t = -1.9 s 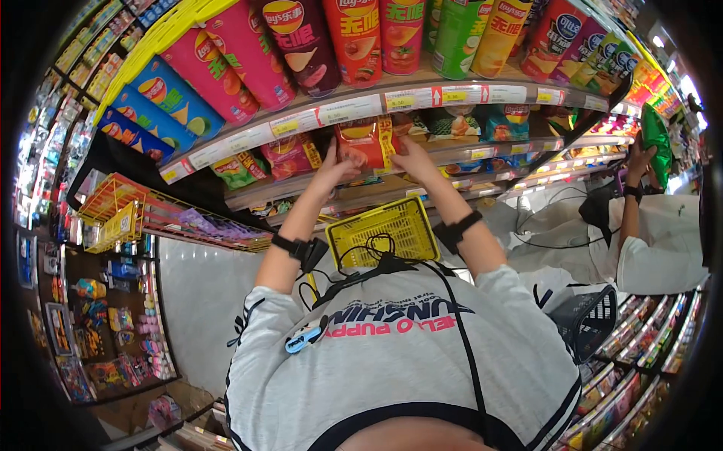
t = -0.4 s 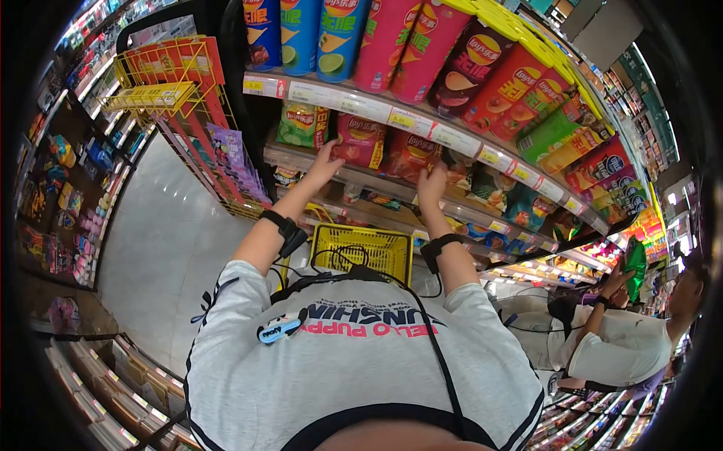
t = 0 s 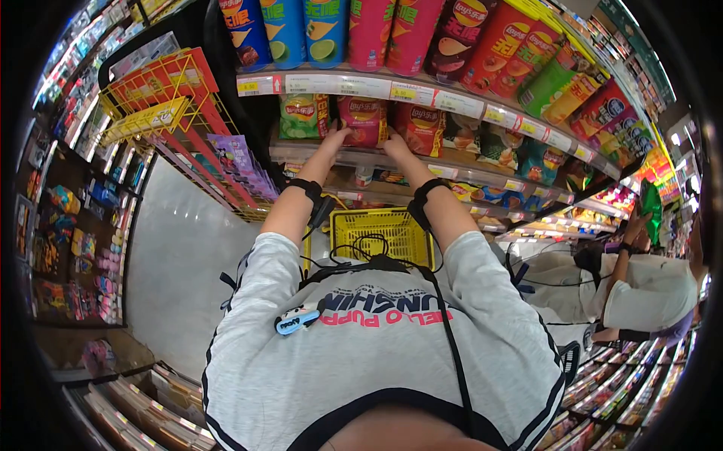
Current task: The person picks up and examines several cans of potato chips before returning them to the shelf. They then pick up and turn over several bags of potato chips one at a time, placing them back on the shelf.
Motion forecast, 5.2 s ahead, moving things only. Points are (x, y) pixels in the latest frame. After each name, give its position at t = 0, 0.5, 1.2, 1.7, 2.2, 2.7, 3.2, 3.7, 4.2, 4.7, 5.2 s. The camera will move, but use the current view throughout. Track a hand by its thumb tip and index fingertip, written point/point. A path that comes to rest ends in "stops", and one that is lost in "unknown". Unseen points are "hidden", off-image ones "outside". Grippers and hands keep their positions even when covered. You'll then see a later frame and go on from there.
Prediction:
pink Lay's chip bag: (363, 121) (360, 129) (361, 164) (320, 168) (306, 142) (302, 177) (306, 176) (370, 160) (492, 160) (567, 195) (396, 158)
left hand: (354, 131)/(341, 121) (354, 149)/(336, 127) (352, 194)/(339, 170) (312, 185)/(310, 179) (299, 152)/(300, 150) (289, 205)/(284, 189) (287, 212)/(279, 191) (341, 196)/(334, 173) (342, 219)/(339, 153) (344, 206)/(350, 185) (353, 212)/(342, 186)
right hand: (376, 147)/(380, 130) (374, 165)/(382, 141) (380, 202)/(384, 181) (357, 208)/(358, 180) (399, 200)/(405, 182) (392, 164)/(401, 147) (386, 164)/(390, 149) (381, 212)/(389, 167) (463, 198)/(443, 170) (506, 194)/(474, 166) (391, 188)/(393, 178)

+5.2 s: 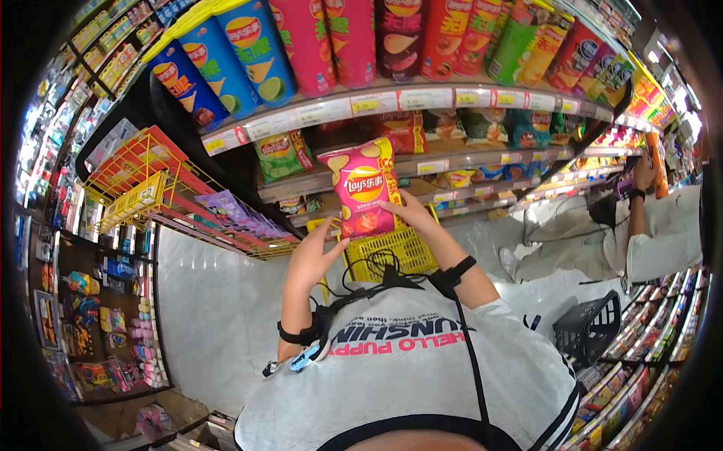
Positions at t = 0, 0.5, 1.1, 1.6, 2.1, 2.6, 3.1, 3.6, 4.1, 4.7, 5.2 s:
pink Lay's chip bag: (365, 187) (326, 141) (334, 136) stops
green Lay's chip bag: (284, 154) (284, 154) (284, 154) (283, 151) (283, 170) (323, 201) (391, 153) (290, 144) (413, 155) (375, 190) (279, 181)
left hand: (348, 242)/(331, 217) (310, 235)/(300, 221) (281, 174)/(254, 165) (283, 161)/(265, 152) (285, 194)/(264, 182) (325, 243)/(312, 219) (355, 239)/(313, 186) (360, 257)/(304, 199) (375, 237)/(343, 195) (357, 246)/(338, 195) (283, 215)/(268, 204)
right hand: (382, 204)/(382, 192) (348, 138)/(361, 120) (385, 192)/(382, 182) (460, 223)/(459, 215) (431, 223)/(431, 212) (374, 248)/(371, 194) (402, 224)/(419, 173) (393, 285)/(395, 204) (393, 266)/(392, 206) (403, 227)/(398, 195) (431, 214)/(427, 201)

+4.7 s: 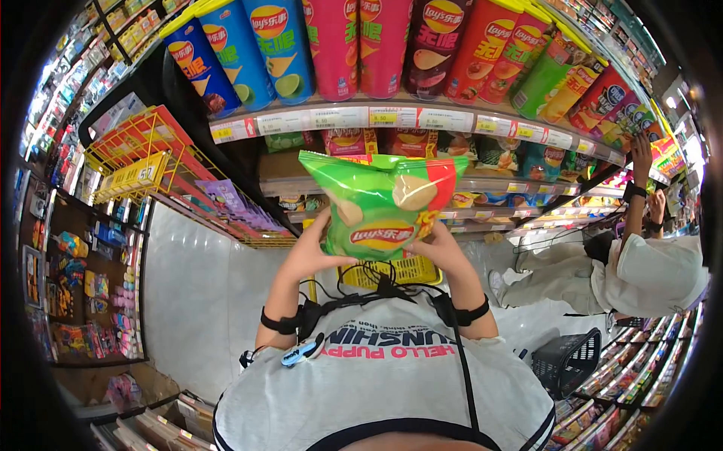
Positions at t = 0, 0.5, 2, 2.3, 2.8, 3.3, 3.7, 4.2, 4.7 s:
pink Lay's chip bag: (349, 142) (349, 142) (349, 142) (357, 148) (351, 152) (349, 189) (390, 226) (411, 232) (429, 228)
green Lay's chip bag: (382, 209) (283, 180) (287, 152) stops
left hand: (355, 262)/(342, 207) (282, 215)/(269, 201) (274, 161)/(268, 150) (351, 169)/(324, 144) (340, 170)/(321, 150) (324, 227)/(313, 192) (350, 262)/(346, 221) (373, 269)/(360, 235) (387, 279)/(370, 232)
right hand: (404, 249)/(404, 215) (432, 236)/(430, 222) (418, 237)/(414, 225) (417, 242)/(414, 231) (420, 251)/(418, 241) (410, 253)/(409, 241) (393, 270)/(396, 233) (403, 266)/(416, 231) (431, 257)/(443, 233)

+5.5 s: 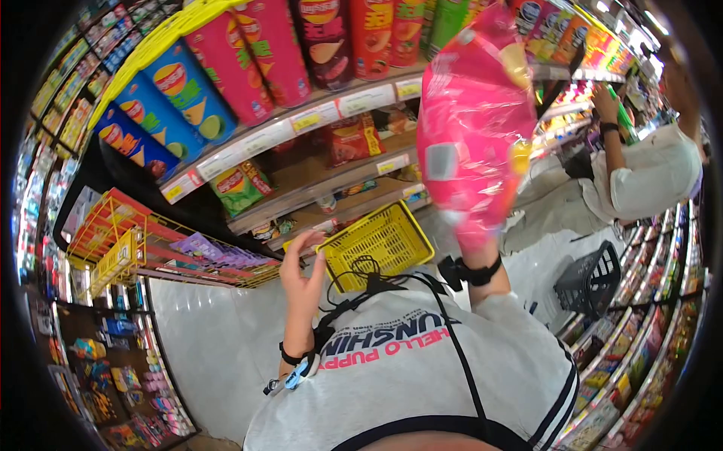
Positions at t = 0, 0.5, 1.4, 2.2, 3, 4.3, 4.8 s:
red Lay's chip bag: (355, 138) (355, 138) (355, 138) (341, 142) (399, 175) (358, 226) (347, 217)
pink Lay's chip bag: (477, 130) (355, 189) (289, 163) stops
left hand: (319, 253)/(312, 233) (341, 260)/(322, 216) (300, 262)/(294, 248) (298, 250)/(297, 240) (327, 244)/(323, 231) (351, 267)/(331, 229) (340, 254)/(325, 230)
right hand: (469, 176)/(448, 150) (395, 217)/(381, 175) (295, 160)/(303, 145) (357, 124)/(367, 113) (426, 172)/(430, 181) (386, 222)/(384, 204) (403, 208)/(392, 196)

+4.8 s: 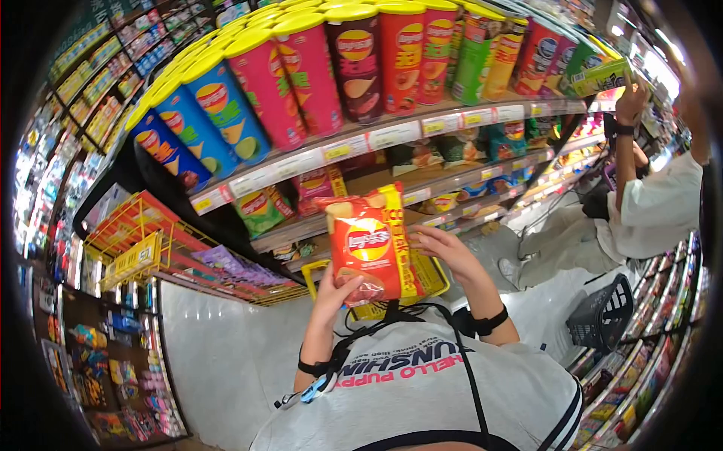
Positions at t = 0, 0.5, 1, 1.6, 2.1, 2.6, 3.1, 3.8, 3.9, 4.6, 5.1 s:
red Lay's chip bag: (371, 245) (377, 246) (369, 235) (402, 214) (384, 170) (373, 171) stops
yellow and green Lay's chip bag: (415, 157) (415, 157) (415, 157) (415, 157) (415, 157) (415, 157) (417, 157) (436, 155) (444, 155) (450, 190) (451, 175)
left hand: (360, 279)/(347, 255) (363, 279)/(352, 258) (363, 270)/(347, 249) (391, 252)/(371, 222) (361, 266)/(347, 243) (378, 267)/(361, 245) (398, 257)/(382, 234) (415, 252)/(403, 227) (419, 247)/(407, 223) (444, 232)/(419, 213) (429, 226)/(411, 206)
right hand: (423, 240)/(413, 228) outside (421, 419)/(345, 411) (416, 261)/(409, 237) (399, 170)/(400, 162) (386, 167)/(397, 147) (425, 151)/(425, 146) (452, 153)/(455, 157) (459, 159)/(464, 163) (474, 214)/(472, 201) (464, 185)/(460, 183)

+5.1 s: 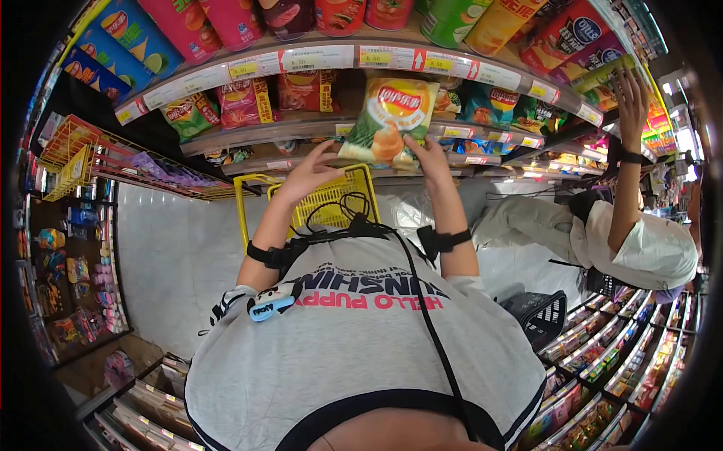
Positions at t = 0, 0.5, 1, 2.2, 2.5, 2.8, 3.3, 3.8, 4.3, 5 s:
yellow and green Lay's chip bag: (392, 122) (371, 84) stops
yellow and green Lay's chip bag: (446, 99) (446, 99) (446, 99) (417, 116) (397, 132) (394, 151) (403, 148) (434, 157) (448, 122) (428, 92)
left hand: (341, 173)/(333, 143) (294, 193)/(284, 166) (291, 195)/(281, 172) (340, 182)/(333, 152) (381, 186)/(361, 134) (368, 204)/(363, 152) (367, 208)/(363, 146) (393, 210)/(404, 162) (358, 185)/(360, 156) (338, 182)/(337, 157)
right hand: (405, 138)/(406, 133) (388, 74)/(398, 60) (401, 77)/(410, 65) (419, 126)/(436, 108) (404, 155)/(427, 130) (419, 192)/(442, 161) (416, 203)/(440, 158) (435, 202)/(440, 175) (462, 142)/(468, 140) (447, 86)/(446, 80)

